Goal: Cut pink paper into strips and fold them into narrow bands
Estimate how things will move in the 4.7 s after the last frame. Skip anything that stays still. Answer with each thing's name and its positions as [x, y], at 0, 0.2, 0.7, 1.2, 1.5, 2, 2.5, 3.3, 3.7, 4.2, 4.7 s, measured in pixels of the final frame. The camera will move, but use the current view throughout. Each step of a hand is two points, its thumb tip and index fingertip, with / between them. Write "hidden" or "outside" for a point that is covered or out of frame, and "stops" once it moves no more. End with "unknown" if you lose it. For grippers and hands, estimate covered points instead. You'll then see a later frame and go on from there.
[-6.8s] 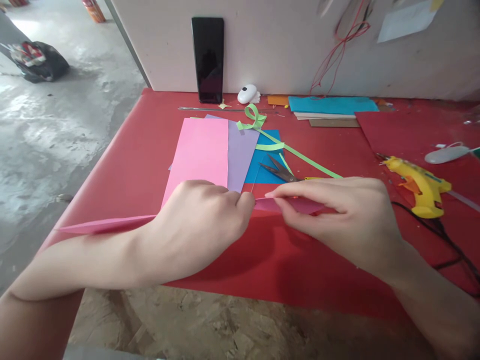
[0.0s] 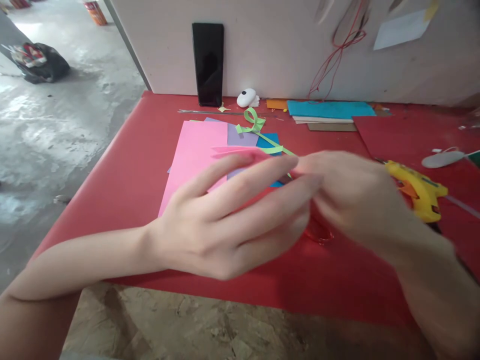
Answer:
folded pink paper strip: [259, 155] [304, 166] [265, 202] [250, 169] [258, 194] [230, 170] [240, 165] [246, 197] [218, 218] [251, 187] [218, 171]
left hand: [269, 209]/[284, 203] [237, 189]/[240, 197] [243, 204]/[238, 215] [205, 177]/[207, 188] [223, 193]/[229, 208] [221, 159]/[202, 173] [233, 177]/[247, 142] [228, 146]/[252, 178] unknown
right hand: [304, 177]/[278, 179] [272, 190]/[258, 194] [275, 196]/[269, 207] [336, 142]/[320, 153] [283, 188]/[272, 203] [332, 146]/[327, 155] [326, 136]/[327, 137] [323, 163]/[320, 132] [315, 157]/[312, 137] [303, 151]/[304, 144] [294, 165]/[286, 157]

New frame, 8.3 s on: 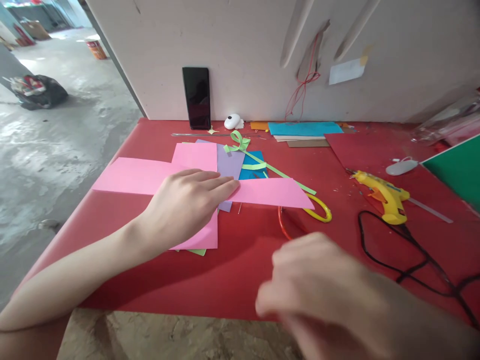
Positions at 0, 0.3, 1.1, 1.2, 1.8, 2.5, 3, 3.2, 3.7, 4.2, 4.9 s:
folded pink paper strip: [214, 185] [178, 184] [229, 194] [131, 208] [159, 213] [265, 185] [284, 189] [326, 167] [288, 191] [271, 209] [255, 191]
left hand: [213, 185]/[231, 188] [222, 202]/[234, 203] [206, 197]/[202, 204] [206, 189]/[194, 198] [231, 211]/[228, 216] [215, 195]/[204, 215] [219, 198]/[205, 217] [220, 187]/[186, 207] [223, 190]/[220, 204] [234, 211]/[221, 219] [201, 193]/[196, 213]
right hand: [278, 281]/[250, 295] [263, 211]/[260, 213] unknown

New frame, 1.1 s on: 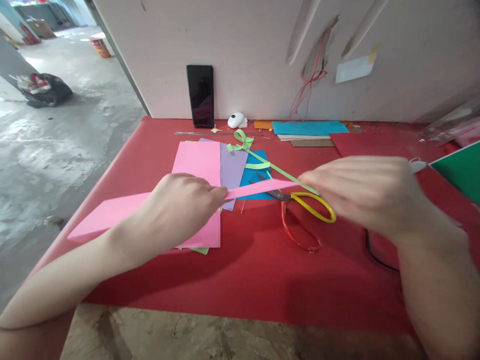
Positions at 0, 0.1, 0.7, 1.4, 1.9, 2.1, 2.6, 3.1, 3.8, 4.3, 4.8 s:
folded pink paper strip: [233, 193] [135, 205] [163, 211] [270, 185] [290, 189] [332, 166] [293, 191] [276, 209] [260, 190] [241, 188] [239, 183]
left hand: [210, 195]/[205, 203] [210, 188]/[198, 197] [234, 210]/[232, 215] [219, 194]/[207, 213] [223, 197]/[209, 216] [224, 186]/[190, 205] [228, 188]/[225, 203] [238, 210]/[225, 218] [205, 192]/[200, 211] [201, 189]/[191, 207] [205, 183]/[185, 204]

